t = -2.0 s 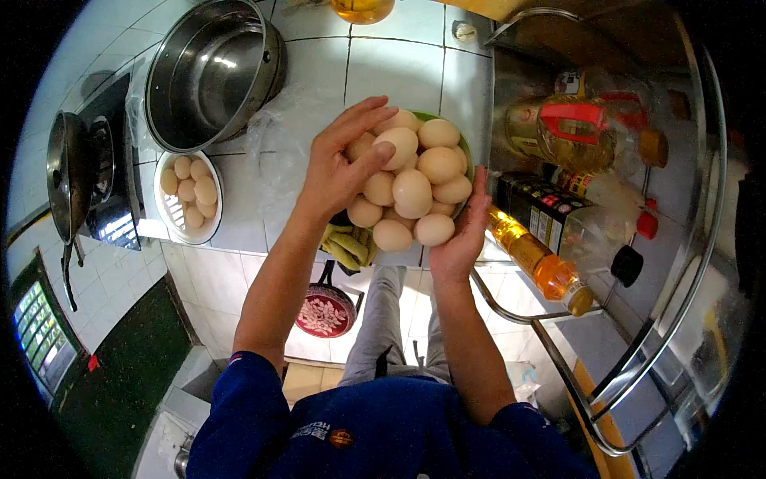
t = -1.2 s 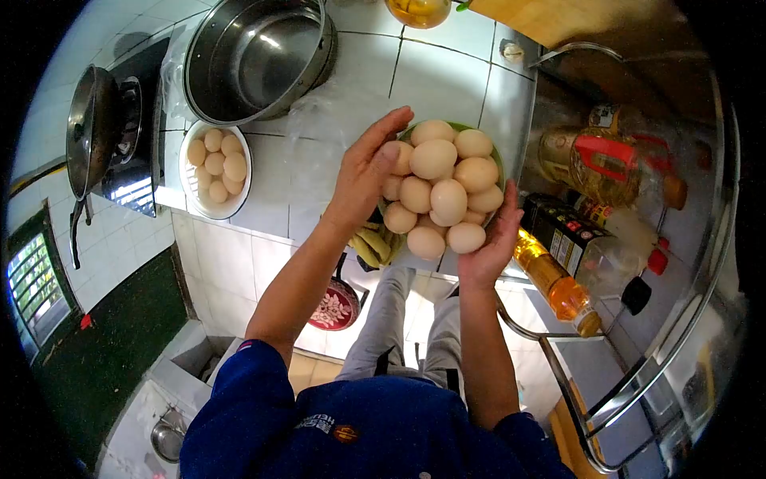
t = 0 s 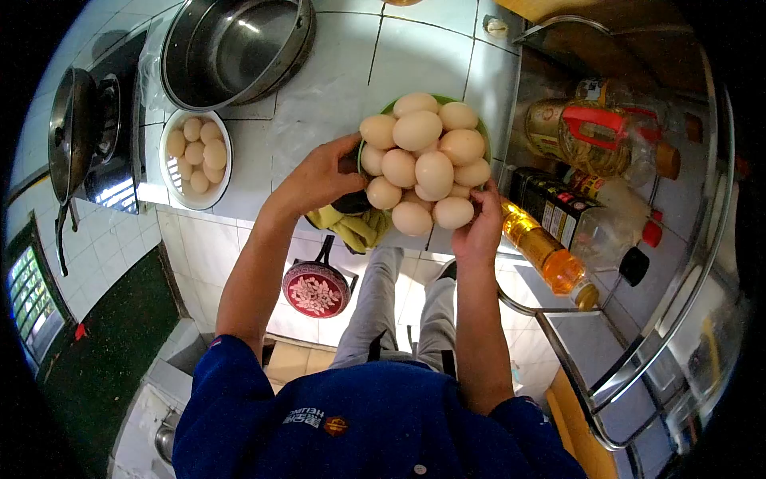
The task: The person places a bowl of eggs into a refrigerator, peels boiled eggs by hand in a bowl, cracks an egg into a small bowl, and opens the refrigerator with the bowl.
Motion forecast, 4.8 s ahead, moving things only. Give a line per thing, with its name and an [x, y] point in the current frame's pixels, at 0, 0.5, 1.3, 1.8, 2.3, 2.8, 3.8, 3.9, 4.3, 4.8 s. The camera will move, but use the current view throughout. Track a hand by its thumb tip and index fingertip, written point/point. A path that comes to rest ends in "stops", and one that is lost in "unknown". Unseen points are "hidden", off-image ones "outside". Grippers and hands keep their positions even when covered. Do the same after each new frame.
green polka-dot bowl of eggs: [424, 163] [419, 160] [412, 186] [387, 278] [384, 363] [398, 447] outside outside outside outside
refrigerator door: hidden hidden hidden hidden hidden [649, 449] [649, 449] [649, 449] [649, 449] [668, 439]
left hand: [366, 181]/[377, 137] [364, 172]/[382, 129] [329, 208]/[353, 138] [291, 313]/[295, 216] [283, 402]/[262, 290] [315, 478]/[299, 395] outside outside outside outside
right hand: [475, 192]/[478, 163] [467, 188]/[465, 164] [480, 227]/[480, 188] [484, 318]/[483, 254] [499, 383]/[501, 317] [510, 449]/[513, 399] outside/[557, 465] outside/[569, 457] [617, 468]/[625, 471] [632, 453]/[641, 448]

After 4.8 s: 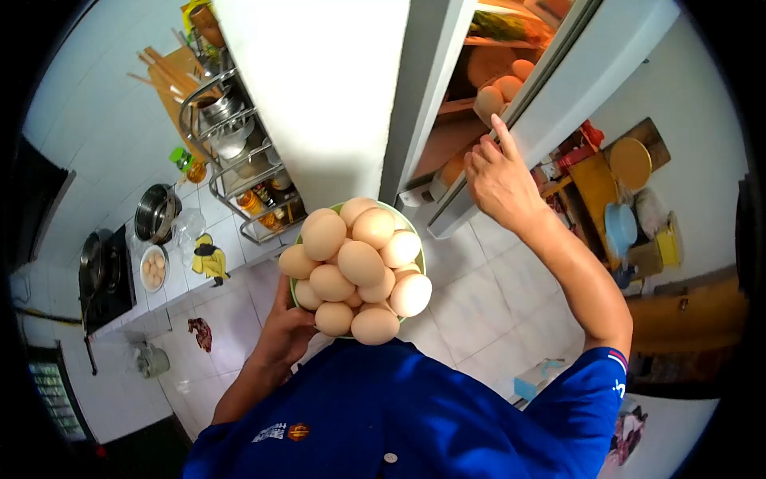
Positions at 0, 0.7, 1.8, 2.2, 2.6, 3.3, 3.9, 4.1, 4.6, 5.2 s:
green polka-dot bowl of eggs: [357, 269] [461, 204] [529, 67] [513, 52] [501, 64] [492, 66] [491, 70] [491, 71] [492, 71] [502, 64]
refrigerator door: [551, 114] [630, 165] [633, 141] stops
left hand: [317, 319]/[306, 258] [419, 231]/[410, 181] [510, 61]/[499, 48] [494, 54]/[479, 44] [479, 70]/[459, 53] [475, 74]/[451, 58] [473, 77]/[451, 62] [472, 78]/[450, 65] [473, 79]/[452, 66] [488, 59]/[473, 44]
right hand: [482, 176]/[480, 161] [555, 261]/[556, 240] [550, 120]/[559, 100] [534, 30]/[541, 25] outside outside [484, 1]/outside outside outside [560, 82]/[525, 68]

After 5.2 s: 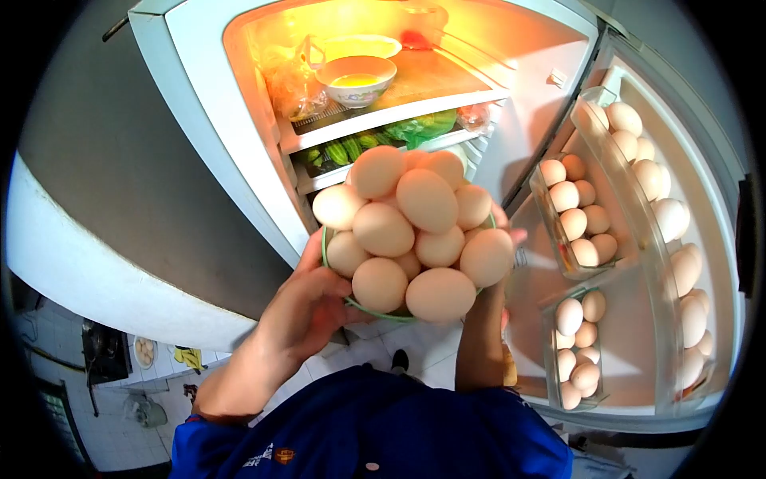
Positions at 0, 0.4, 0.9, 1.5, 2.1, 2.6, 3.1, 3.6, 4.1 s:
green polka-dot bowl of eggs: [410, 235] [451, 171] [479, 104] [476, 73] [466, 64] [465, 60] [462, 56] [457, 54] [453, 51]
left hand: [346, 287]/[354, 217] [396, 211]/[395, 156] [444, 112]/[444, 104] [461, 71]/[454, 67] [453, 62]/[450, 59] [456, 55]/[457, 47] [450, 50]/[448, 49] [438, 45]/[435, 48] [441, 41]/[439, 38]
right hand: [522, 230]/[475, 194] [486, 249]/[503, 192] [522, 156]/[529, 124] [523, 111]/[518, 88] [510, 92]/[503, 76] [507, 86]/[499, 71] [495, 84]/[499, 65] [471, 85]/[488, 55] [462, 83]/[480, 65]

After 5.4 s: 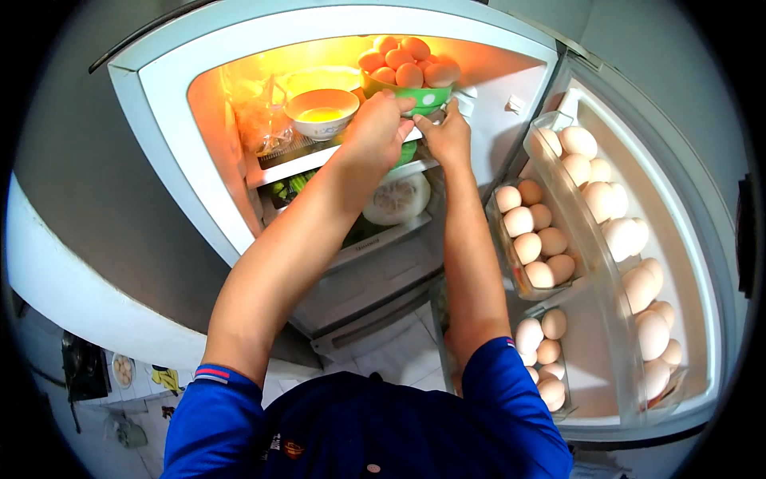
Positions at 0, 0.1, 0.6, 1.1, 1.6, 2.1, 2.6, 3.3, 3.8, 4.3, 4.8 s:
refrigerator door: [608, 254] [608, 254] [608, 254] [591, 289] [599, 351] [577, 386] [572, 391] [597, 410] [572, 391] [336, 436] [304, 454]
left hand: [407, 96]/[403, 94] [402, 104]/[399, 101] [341, 318]/[344, 314] [300, 409]/[299, 399] outside outside outside outside outside [219, 475]/[214, 469] [214, 478]/[212, 473]
right hand: [418, 118]/[450, 100] [425, 125]/[460, 108] [442, 415]/[443, 411] [484, 428]/[505, 414] [447, 447]/[474, 436] [401, 444]/[435, 436] [379, 430]/[416, 429] [372, 433]/[410, 433] [360, 413]/[394, 414] [349, 388]/[355, 389] [335, 381]/[360, 379]

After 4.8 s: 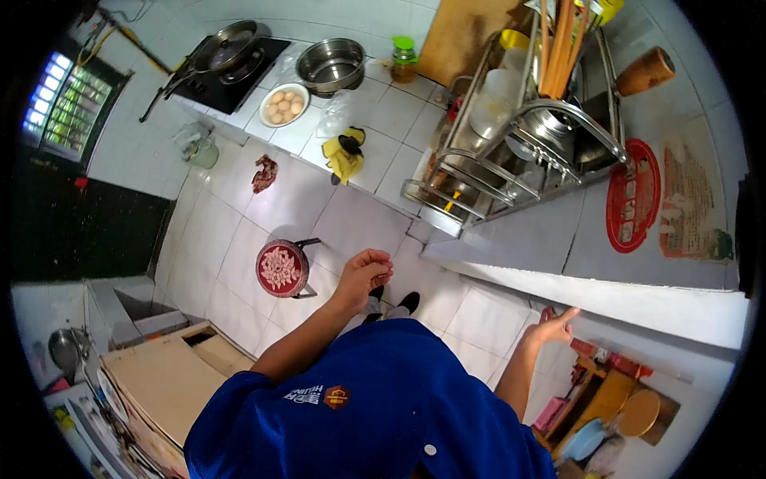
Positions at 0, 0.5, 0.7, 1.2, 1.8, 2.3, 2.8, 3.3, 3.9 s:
clear plastic bag: [337, 115] [337, 115] [337, 115] [337, 115] [337, 115] [364, 120] [386, 123] [366, 128] [340, 134]
clear plastic bag: [287, 65] [287, 65] [287, 65] [287, 65] [287, 65] [287, 65] [287, 65] [287, 53] [300, 99]
left hand: [384, 265]/[385, 258] [333, 197]/[334, 194] [333, 175]/[330, 170] [337, 156]/[340, 141] [335, 149]/[332, 134] [352, 128]/[354, 130] [286, 62]/[286, 57] [273, 55]/[271, 57] [293, 126]/[293, 122]
right hand: [576, 306]/[567, 320] [453, 281]/[451, 283] [387, 238]/[388, 239] [353, 160]/[358, 158] [357, 105]/[364, 99] [354, 125]/[361, 120] [377, 128]/[387, 127] [361, 133]/[368, 131] [335, 134]/[341, 135]

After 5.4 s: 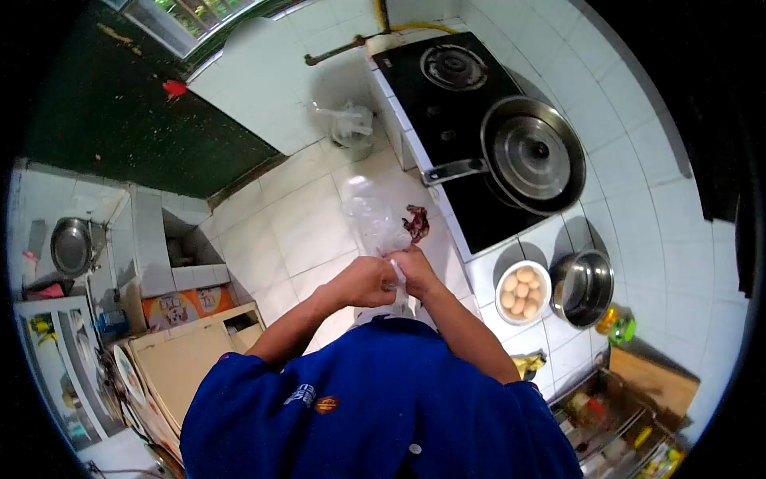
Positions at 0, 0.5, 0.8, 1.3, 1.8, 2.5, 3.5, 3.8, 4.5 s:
clear plastic bag: [389, 239] [331, 218] [291, 167] [291, 134] [307, 130] [330, 120] [329, 113] [315, 102] [320, 98]
clear plastic bag: [376, 222] [328, 214] [290, 165] [291, 135] [308, 134] [330, 121] [329, 115] [315, 104] [320, 100]
left hand: [390, 294]/[385, 286] [327, 210]/[329, 204] [290, 160]/[293, 161] [292, 144]/[296, 139] [302, 133]/[306, 131] [326, 121]/[336, 119] [321, 114]/[329, 112] [311, 102]/[316, 101] [320, 96]/[325, 99]
right hand: [387, 254]/[381, 245] [320, 211]/[312, 214] [296, 162]/[301, 163] [297, 139]/[300, 130] [337, 120]/[347, 119] [345, 124]/[342, 121] [334, 121]/[335, 116] [330, 123]/[327, 118] [350, 97]/[350, 97]

